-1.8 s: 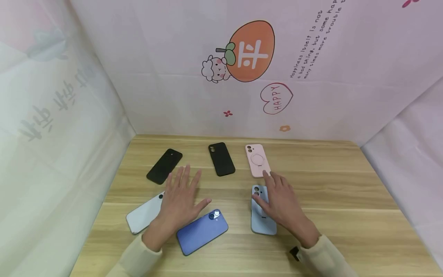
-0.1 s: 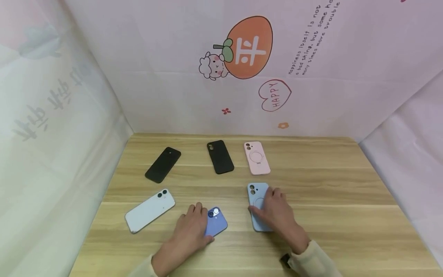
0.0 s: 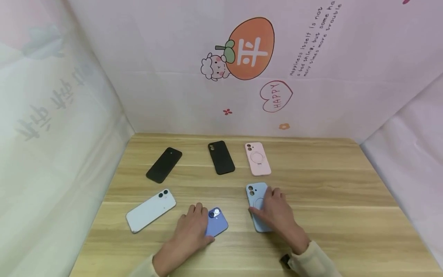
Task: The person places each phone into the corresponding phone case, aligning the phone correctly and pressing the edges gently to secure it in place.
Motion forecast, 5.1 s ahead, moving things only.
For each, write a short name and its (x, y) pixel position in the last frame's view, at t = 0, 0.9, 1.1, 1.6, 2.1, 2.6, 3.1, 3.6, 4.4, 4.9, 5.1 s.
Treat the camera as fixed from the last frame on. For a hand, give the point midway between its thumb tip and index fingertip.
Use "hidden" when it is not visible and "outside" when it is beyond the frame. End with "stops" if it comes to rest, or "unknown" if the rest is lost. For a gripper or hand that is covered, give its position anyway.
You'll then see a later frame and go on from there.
blue-violet smartphone: (211, 226) (213, 226) (213, 225) (213, 214) (210, 215) (214, 211) (220, 212) (225, 230) (226, 234) stops
light blue phone case with ring: (258, 206) (254, 205) (253, 205) (254, 207) (256, 201) (254, 195) (243, 192) (231, 194) (227, 199) stops
left hand: (214, 228) (216, 229) (217, 227) (216, 217) (215, 197) (219, 191) (222, 189) (222, 184) (230, 187) stops
right hand: (265, 199) (258, 195) (259, 194) (257, 196) (260, 193) (257, 185) (249, 180) (239, 180) (234, 185) (237, 185) (239, 180)

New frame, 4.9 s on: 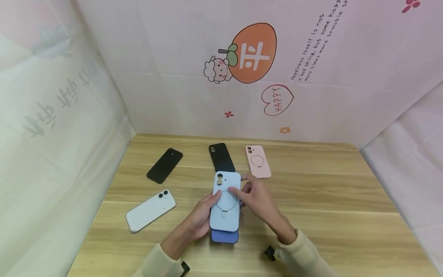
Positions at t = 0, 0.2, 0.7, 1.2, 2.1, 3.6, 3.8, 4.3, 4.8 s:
blue-violet smartphone: (225, 236) (224, 237) (225, 242) (226, 245) (225, 249) hidden hidden hidden hidden
light blue phone case with ring: (226, 201) (226, 203) (228, 206) (228, 211) (228, 215) stops
left hand: (227, 189) (228, 190) (231, 195) (232, 196) (231, 199) stops

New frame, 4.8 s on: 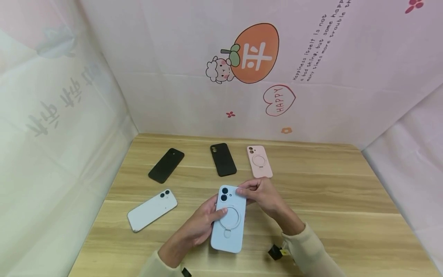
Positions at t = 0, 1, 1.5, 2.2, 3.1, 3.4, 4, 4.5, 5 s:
light blue phone case with ring: (228, 219) (232, 216) (228, 209) (222, 200) (228, 209) (230, 213) (224, 200) (227, 204) (228, 204)
left hand: (231, 200) (234, 200) (227, 194) (220, 187) (225, 194) (227, 198) (216, 188) (220, 191) (222, 194)
right hand: (240, 192) (243, 190) (241, 189) (235, 197) (239, 205) (239, 208) (241, 199) (242, 201) (245, 196)

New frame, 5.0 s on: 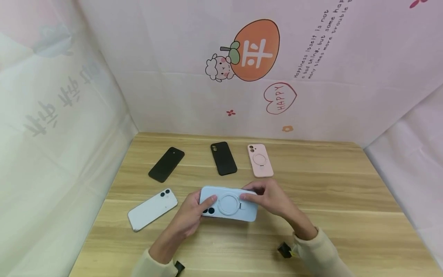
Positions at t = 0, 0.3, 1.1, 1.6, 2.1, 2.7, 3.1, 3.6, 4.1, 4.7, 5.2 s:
light blue phone case with ring: (228, 204) (227, 201) (228, 200) (228, 202) (228, 206) (226, 202) (223, 197) stops
left hand: (222, 194) (220, 191) (220, 190) (220, 191) (222, 195) (219, 192) (215, 188) stops
right hand: (246, 196) (248, 193) (251, 193) (252, 195) (253, 199) (249, 195) (247, 198) (245, 203) stops

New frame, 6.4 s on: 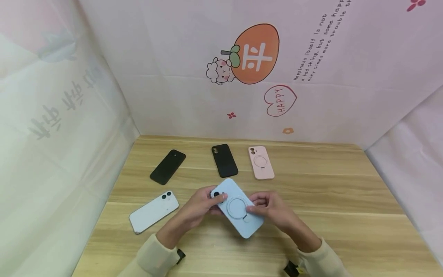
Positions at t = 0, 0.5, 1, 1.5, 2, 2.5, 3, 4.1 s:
light blue phone case with ring: (237, 208) (248, 205) (261, 208) (271, 215) (271, 219) stops
left hand: (233, 194) (243, 204) (257, 206) (265, 213) (265, 217) (261, 218) (254, 209) (175, 196)
right hand: (250, 207) (259, 209) (273, 212) (283, 221) (284, 225) (283, 226) (284, 220) (278, 165)

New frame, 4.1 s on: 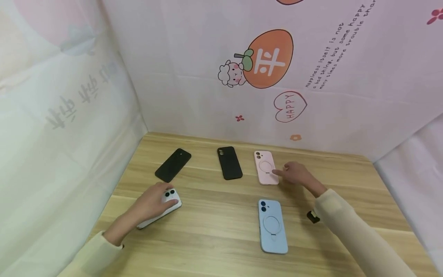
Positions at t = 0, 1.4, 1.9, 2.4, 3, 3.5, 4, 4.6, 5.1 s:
white smartphone: (165, 209) (163, 207) (162, 208) (160, 209) (165, 199) (196, 194) (214, 196) (223, 202) (229, 216)
pink phone case with ring: (266, 167) (265, 167) (264, 164) (266, 165) (270, 166) (263, 169) (256, 172) (240, 177) (231, 182)
left hand: (179, 195) (167, 208) (166, 209) (165, 207) (173, 188) (203, 183) (222, 185) (228, 178) (231, 177)
right hand: (284, 171) (269, 170) (268, 165) (271, 162) (274, 160) (265, 165) (259, 167) (245, 171) (237, 176)

